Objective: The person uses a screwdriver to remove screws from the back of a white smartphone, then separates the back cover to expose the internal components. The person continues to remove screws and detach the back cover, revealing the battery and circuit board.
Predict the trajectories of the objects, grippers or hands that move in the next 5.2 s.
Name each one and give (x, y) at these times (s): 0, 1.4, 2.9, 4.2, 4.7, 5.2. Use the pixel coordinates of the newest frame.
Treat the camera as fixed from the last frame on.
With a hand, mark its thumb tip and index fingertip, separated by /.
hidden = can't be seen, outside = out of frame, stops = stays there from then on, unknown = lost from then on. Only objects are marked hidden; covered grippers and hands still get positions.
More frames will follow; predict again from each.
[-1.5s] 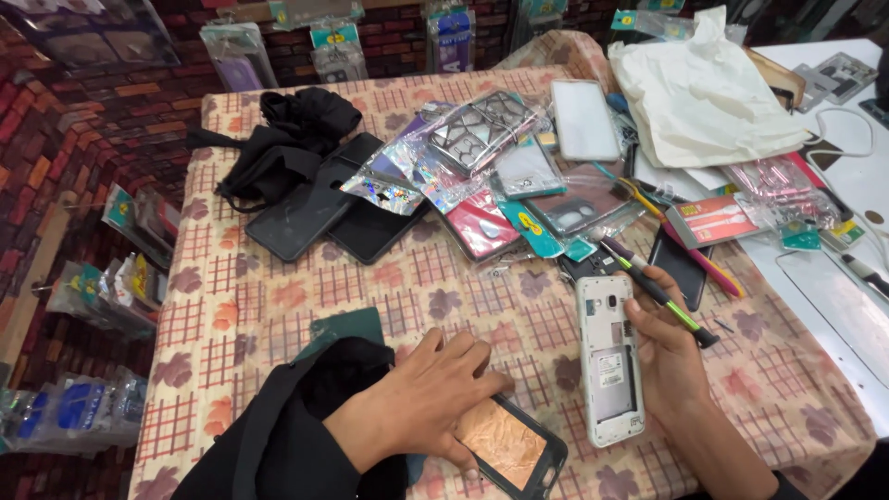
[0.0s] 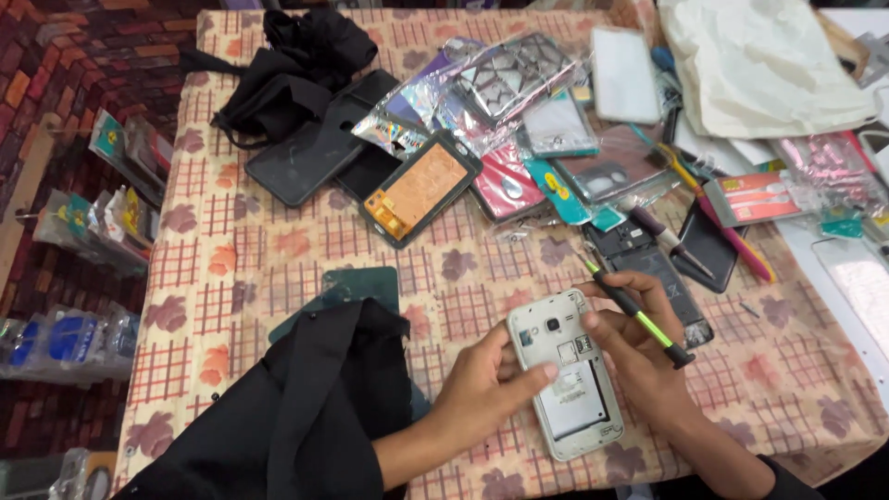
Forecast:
white smartphone with exposed back: (564, 374) (546, 420) (527, 351) (520, 378) (512, 388) (516, 394)
green and black screwdriver: (632, 307) (664, 335) (697, 335) (705, 343) (712, 360) (709, 372)
left hand: (549, 370)/(539, 325) (540, 375)/(535, 375) (529, 383)/(519, 331) (544, 350)/(543, 343) (547, 354)/(549, 350) (552, 359)/(554, 358)
right hand: (591, 319)/(607, 284) (625, 341)/(735, 315) (674, 337)/(793, 346) (689, 341)/(807, 348) (700, 353)/(831, 367) (694, 369)/(826, 383)

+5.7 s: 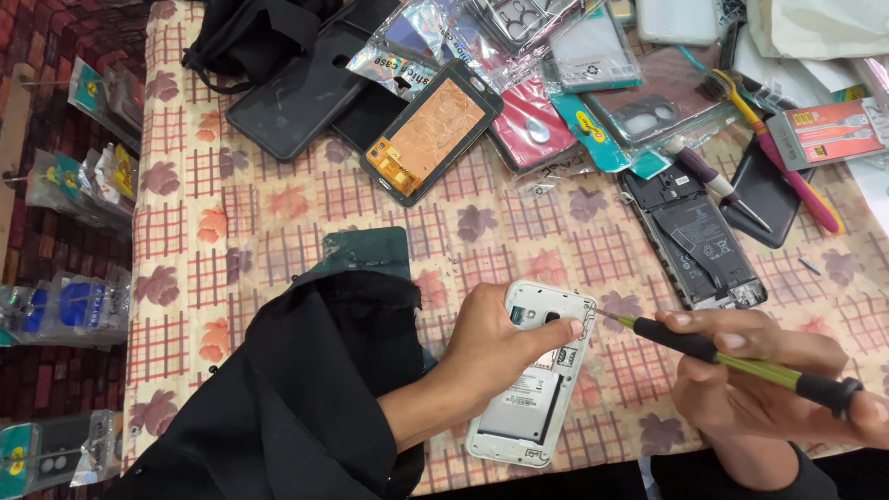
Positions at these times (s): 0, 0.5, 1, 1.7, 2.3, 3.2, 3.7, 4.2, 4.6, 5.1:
green and black screwdriver: (722, 354) (718, 356) (664, 337) (677, 340) (690, 324) (698, 333) (596, 300) (569, 294) (564, 297) (556, 302)
right hand: (700, 342)/(854, 386) (697, 346)/(844, 386) (633, 349)/(716, 350) (649, 359)/(685, 319) (651, 331)/(726, 287) (641, 343)/(655, 310) (597, 328)/(601, 298) (586, 322)/(565, 269) (580, 330)/(549, 264) (576, 340)/(538, 275)

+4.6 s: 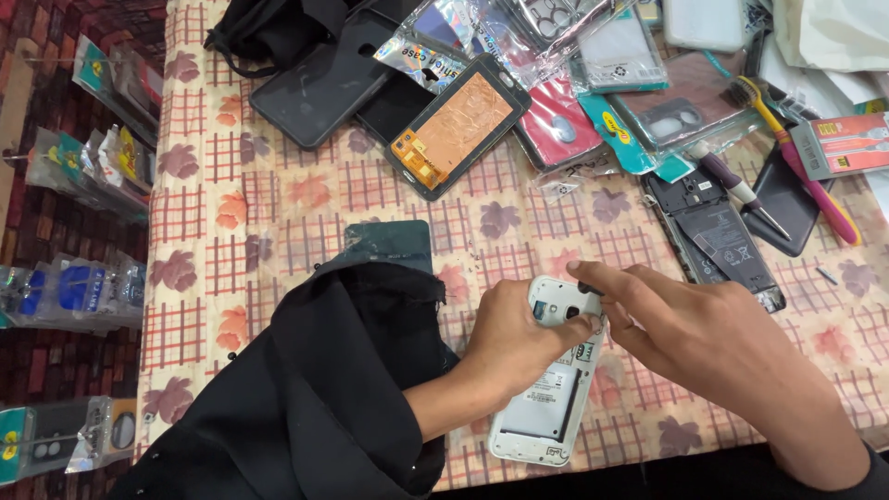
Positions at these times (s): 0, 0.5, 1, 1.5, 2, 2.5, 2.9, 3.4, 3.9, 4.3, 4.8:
white smartphone with exposed back: (547, 371) (548, 372) (550, 373) (556, 379) (559, 376) (557, 376) (557, 377) (558, 375) (565, 355) (557, 381) (557, 380)
green and black screwdriver: (592, 290) (583, 295) (589, 287) (620, 293) (622, 294) (610, 293) (643, 291) (599, 312) (653, 300) (723, 297) (734, 358)
left hand: (590, 323)/(589, 328) (588, 326)/(586, 330) (591, 328)/(587, 329) (582, 317)/(575, 327) (582, 311)/(571, 326) (583, 315)/(576, 326) (584, 315)/(573, 328) (582, 313)/(572, 325) (582, 299)/(587, 302) (587, 318)/(587, 318) (588, 316)/(587, 317)
right hand: (606, 324)/(579, 257) (601, 334)/(568, 267) (594, 329)/(582, 256) (606, 322)/(606, 266) (606, 321)/(610, 266) (608, 330)/(587, 261) (616, 321)/(619, 256) (605, 325)/(610, 286) (621, 306)/(637, 253) (704, 292)/(735, 233) (741, 354)/(758, 353)

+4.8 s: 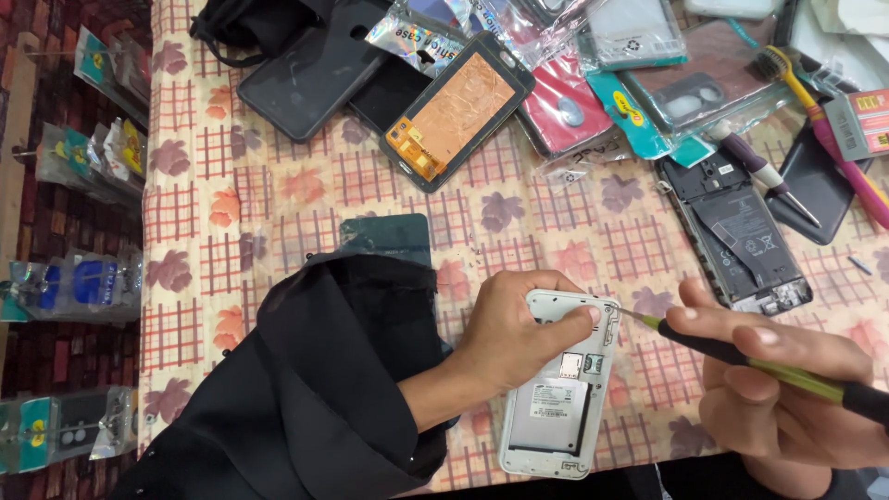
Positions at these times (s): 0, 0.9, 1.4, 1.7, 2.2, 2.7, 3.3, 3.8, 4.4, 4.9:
white smartphone with exposed back: (560, 383) (560, 387) (560, 386) (560, 386) (561, 385) (574, 355) (635, 258) (651, 261) (638, 290) (642, 284)
green and black screwdriver: (753, 362) (732, 346) (712, 353) (699, 355) (721, 345) (746, 286) (616, 291) (627, 338) (723, 287) (742, 283)
left hand: (593, 316)/(593, 316) (595, 316)/(593, 318) (595, 313)/(593, 316) (597, 313)/(591, 314) (594, 316)/(591, 316) (578, 285)/(582, 280) (457, 158)/(448, 111) (504, 196)/(492, 146) (572, 246)/(570, 241) (565, 245)/(577, 228)
right hand: (761, 358)/(780, 359) (723, 363)/(805, 368) (674, 366)/(670, 325) (664, 371)/(703, 308) (664, 351)/(668, 323) (701, 293)/(805, 209) (640, 279)/(618, 268) (635, 288)/(616, 265) (640, 303)/(648, 273) (649, 295)/(665, 265)

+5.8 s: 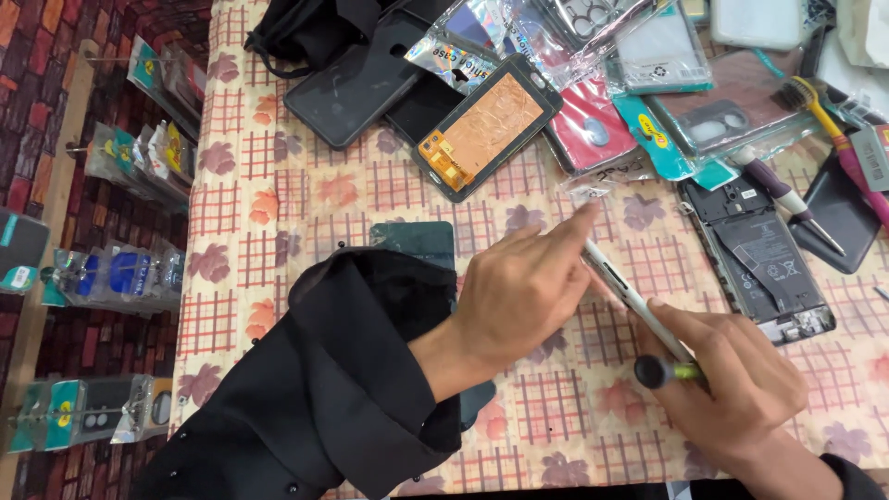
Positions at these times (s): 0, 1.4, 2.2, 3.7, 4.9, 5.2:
white smartphone with exposed back: (639, 306) (670, 289) (663, 294) (629, 304) stops
green and black screwdriver: (681, 371) (709, 368) (767, 269) (767, 434) (728, 440) (741, 431)
left hand: (583, 256)/(590, 194) (491, 237)/(493, 203) (654, 345)/(660, 324) (608, 338)/(583, 324) (605, 336)/(586, 315) (604, 336)/(588, 315)
right hand: (646, 346)/(664, 308) (703, 323)/(706, 302) (760, 291)/(731, 262) (711, 434)/(822, 414) (731, 456)/(754, 418) (736, 440)/(767, 385)

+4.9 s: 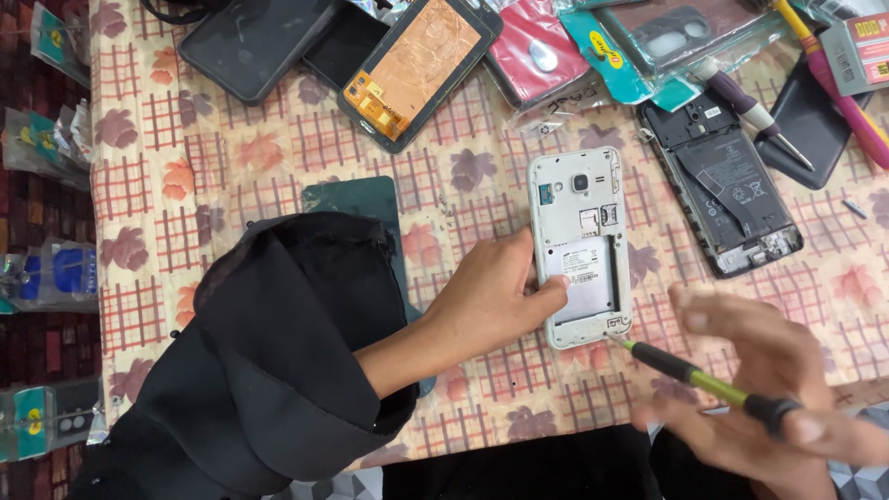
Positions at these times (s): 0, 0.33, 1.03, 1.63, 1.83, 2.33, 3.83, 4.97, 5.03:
green and black screwdriver: (699, 378) (709, 369) (710, 373) (716, 370) (723, 380) (666, 339) (700, 273) (645, 213) (645, 213)
purple and white screwdriver: (753, 112) (753, 112) (753, 112) (753, 112) (753, 112) (753, 112) (753, 112) (755, 330) (757, 335)
left hand: (560, 286)/(542, 266) (559, 286)/(544, 265) (576, 323)/(548, 247) (573, 323)/(544, 258) (572, 324)/(544, 258) (578, 322)/(545, 242) (576, 330)/(538, 252) (578, 325)/(546, 234) (578, 324)/(547, 235)
right hand: (703, 394)/(723, 353) (704, 379)/(735, 318) (662, 389)/(708, 346) (698, 375)/(742, 333) (674, 367)/(689, 342) (632, 351)/(645, 319) (654, 261)/(685, 211) (684, 334)/(866, 328) (685, 333)/(866, 343)

